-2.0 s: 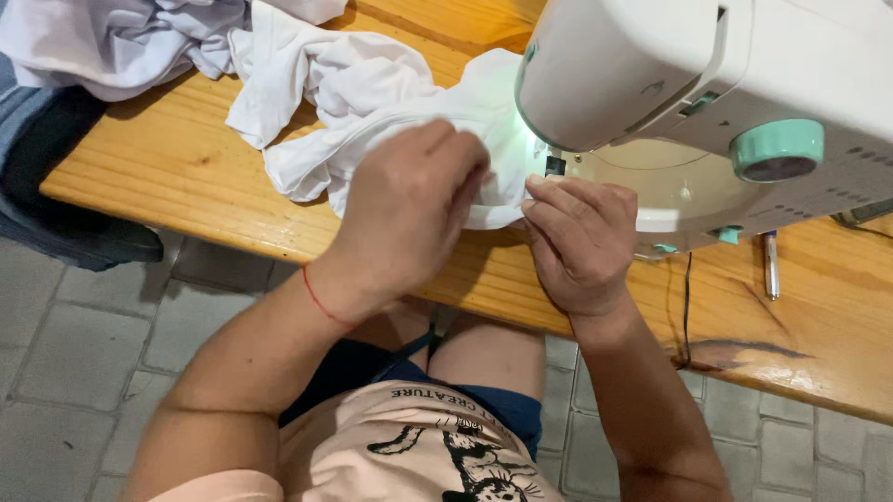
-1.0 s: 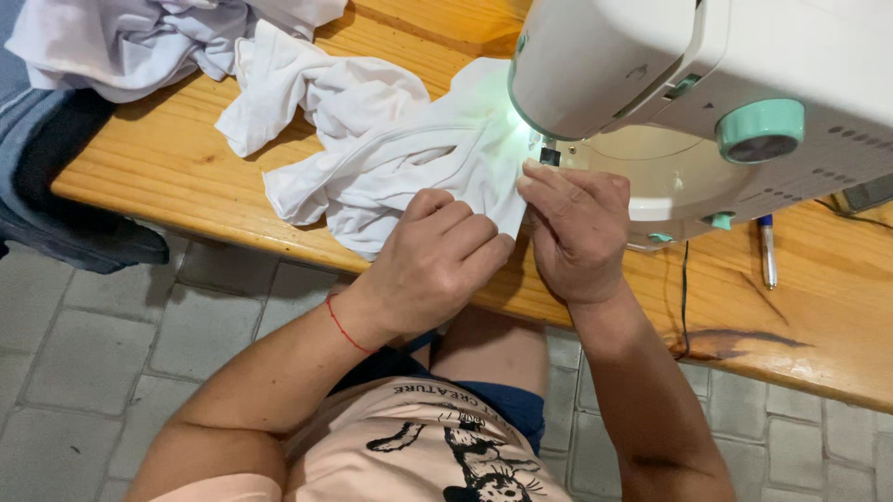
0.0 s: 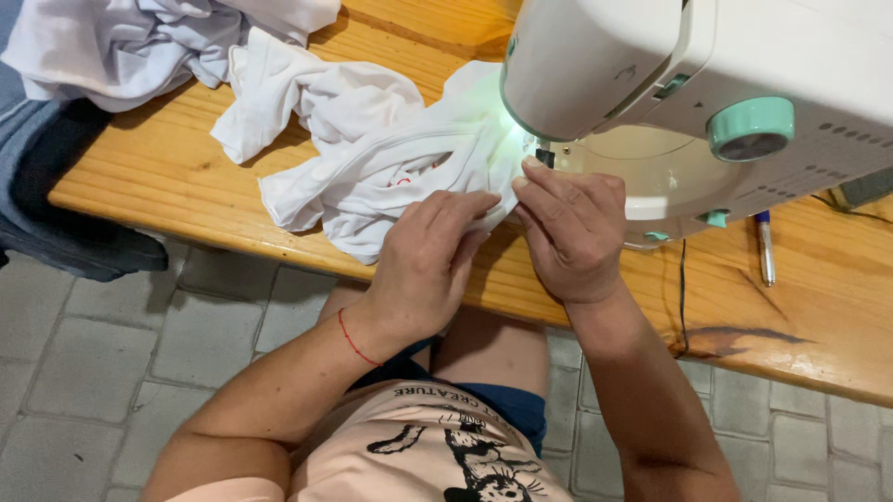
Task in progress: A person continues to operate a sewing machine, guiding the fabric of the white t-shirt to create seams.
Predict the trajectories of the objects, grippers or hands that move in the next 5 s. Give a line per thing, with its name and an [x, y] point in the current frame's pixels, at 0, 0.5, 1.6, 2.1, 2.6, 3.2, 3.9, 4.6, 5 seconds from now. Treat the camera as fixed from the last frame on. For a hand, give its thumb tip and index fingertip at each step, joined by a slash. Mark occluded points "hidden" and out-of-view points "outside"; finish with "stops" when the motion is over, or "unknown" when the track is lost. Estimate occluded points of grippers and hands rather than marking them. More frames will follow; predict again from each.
white t-shirt: [386, 149] [387, 149] [388, 149] [388, 143] [372, 119] [356, 95] [416, 159] stops
left hand: [482, 230]/[495, 197] [481, 228]/[478, 190] [484, 218]/[494, 211] [499, 211]/[508, 192] [452, 207]/[503, 133] [496, 176]/[471, 127] [510, 75]/[508, 59] [499, 77]/[501, 63] [503, 68]/[506, 65]
right hand: [515, 198]/[515, 182] [508, 196]/[510, 184] [518, 201]/[507, 192] [518, 209]/[507, 195] [528, 205]/[507, 200] [522, 201]/[509, 200] [528, 208]/[515, 199] stops

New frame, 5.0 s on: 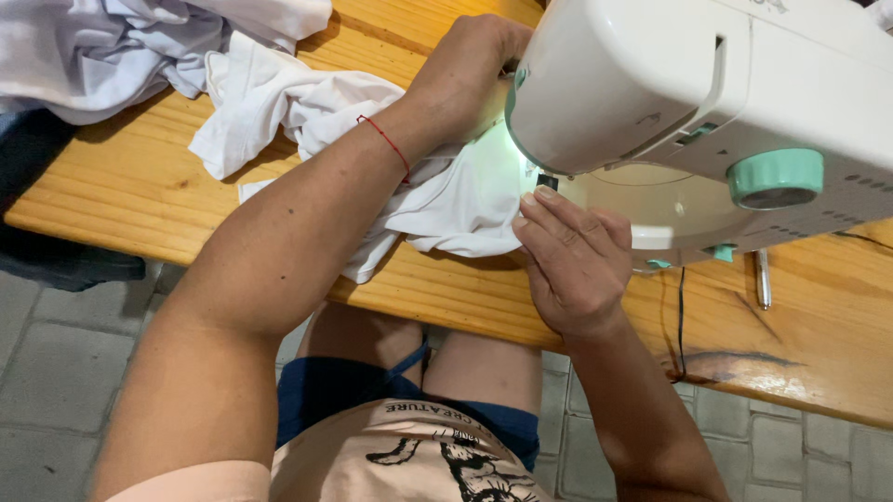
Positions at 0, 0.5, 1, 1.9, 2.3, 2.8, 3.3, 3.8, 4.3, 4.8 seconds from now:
white t-shirt: [416, 181] [416, 180] [416, 184] [387, 129] [380, 129] [376, 171] stops
left hand: [504, 87]/[507, 85] [501, 79]/[520, 82] [507, 76]/[488, 66] unknown
right hand: [535, 236]/[515, 226] [530, 230]/[515, 220] [526, 224]/[517, 217] [513, 228]/[512, 227] [512, 230]/[511, 227] [515, 224]/[523, 202] [511, 227]/[512, 219] [497, 269]/[495, 269] [507, 244]/[504, 238] [521, 225]/[529, 207]

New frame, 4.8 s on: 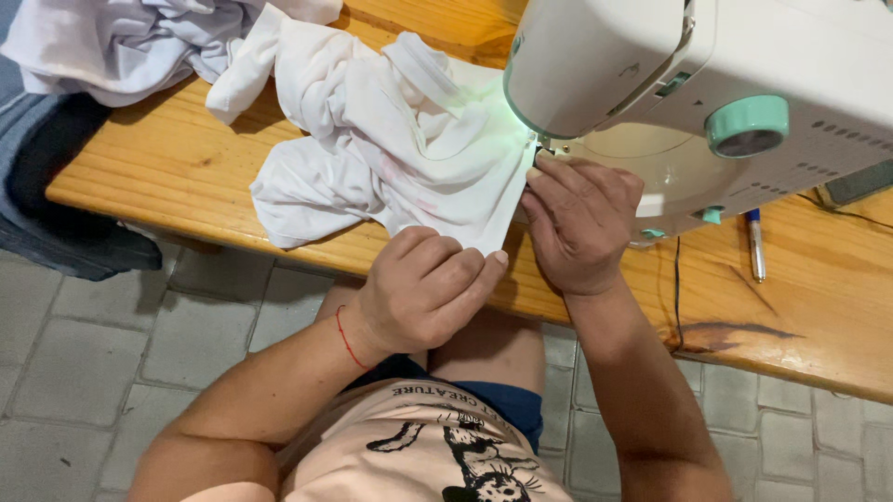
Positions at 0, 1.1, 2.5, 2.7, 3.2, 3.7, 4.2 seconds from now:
white t-shirt: [384, 139] [385, 139] [386, 136] [388, 134] [380, 107] [391, 122] [391, 128]
left hand: [500, 264]/[500, 265] [490, 241]/[498, 234] [532, 250]/[526, 246] [536, 257]/[527, 250] [511, 215]/[498, 166] [490, 134]/[511, 131] [483, 140]/[476, 141]
right hand: [519, 189]/[527, 172] [518, 207]/[519, 209] [527, 172]/[516, 163] [523, 193]/[512, 182] [529, 210]/[515, 194] [535, 205]/[516, 196] [535, 203]/[519, 196]

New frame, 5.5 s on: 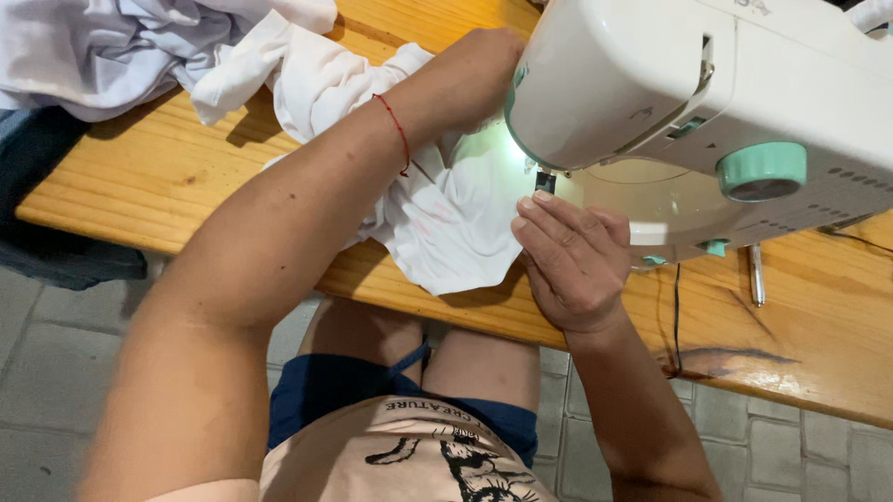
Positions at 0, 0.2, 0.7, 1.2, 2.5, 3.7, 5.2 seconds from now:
white t-shirt: [412, 167] [413, 164] [415, 166] [415, 165] [410, 180] [380, 186] [382, 159]
left hand: [505, 90]/[517, 90] [501, 87]/[499, 76] [511, 95]/[518, 93] [511, 83]/[525, 85] [502, 82]/[506, 78] [488, 318]/[485, 316] [531, 212]/[533, 198]
right hand: [527, 239]/[514, 225] [528, 238]/[514, 226] [526, 235]/[514, 221] [525, 234]/[513, 220] [522, 232]/[513, 225] [518, 230]/[512, 218] [523, 270]/[517, 268]

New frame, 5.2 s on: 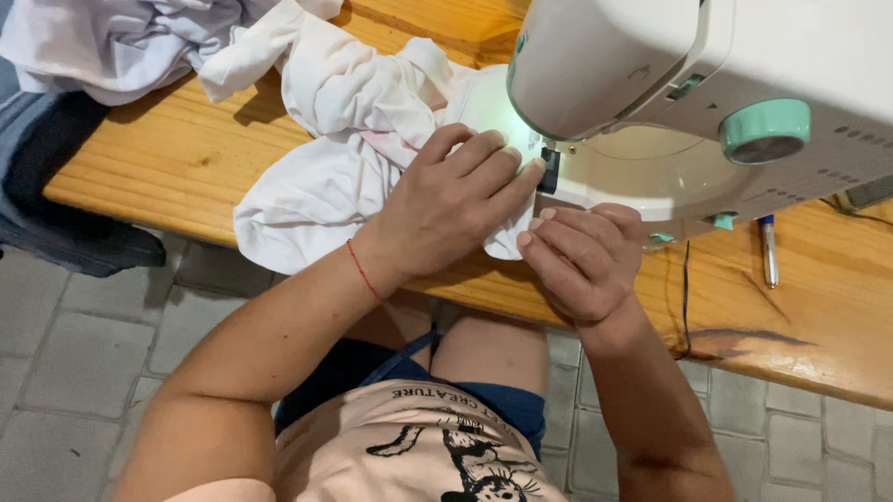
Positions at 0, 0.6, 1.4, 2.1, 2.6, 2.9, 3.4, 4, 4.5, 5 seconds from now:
white t-shirt: [384, 137] [382, 128] [418, 152] [423, 150] stops
left hand: [531, 186]/[533, 172] [513, 259]/[510, 195] [521, 77]/[513, 82] [521, 79]/[520, 71] [519, 72]/[518, 66] [517, 67]/[515, 63] [518, 63]/[519, 58] [519, 55]/[518, 52] [510, 50]/[512, 48] [508, 48]/[514, 43]
right hand: [524, 245]/[518, 244] [522, 251]/[528, 231] [534, 248]/[529, 241] [532, 245]/[536, 232] [531, 243]/[534, 234] [531, 241]/[535, 232] [534, 237]/[533, 225] [533, 230]/[531, 219] [532, 226]/[531, 214] [530, 218]/[528, 210]

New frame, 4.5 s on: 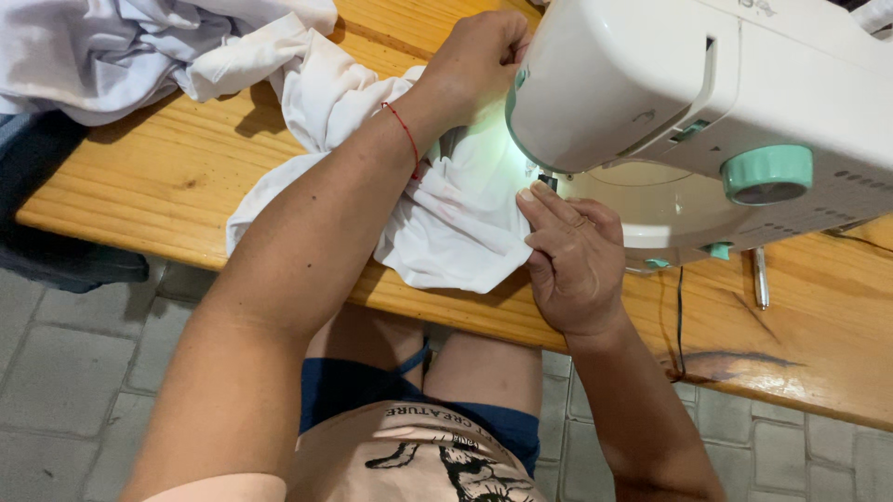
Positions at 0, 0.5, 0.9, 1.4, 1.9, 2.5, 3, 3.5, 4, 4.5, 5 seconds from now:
white t-shirt: [421, 167] [422, 165] [411, 181] [381, 176] [382, 181] [389, 157] [382, 147] stops
left hand: [507, 68]/[510, 67] [506, 65]/[511, 61] [496, 81]/[500, 71] [475, 285]/[464, 267] [456, 278]/[466, 261] [272, 148]/[282, 156] [409, 255]/[421, 196] [455, 205]/[450, 223] [428, 240]/[434, 219] [473, 263]/[461, 251] [477, 273]/[464, 267]
right hand: [531, 253]/[529, 239] [529, 244]/[527, 234] [527, 238]/[519, 236] [516, 246]/[524, 239] [514, 247]/[523, 239] [511, 244]/[516, 244] [507, 240]/[508, 239] stops

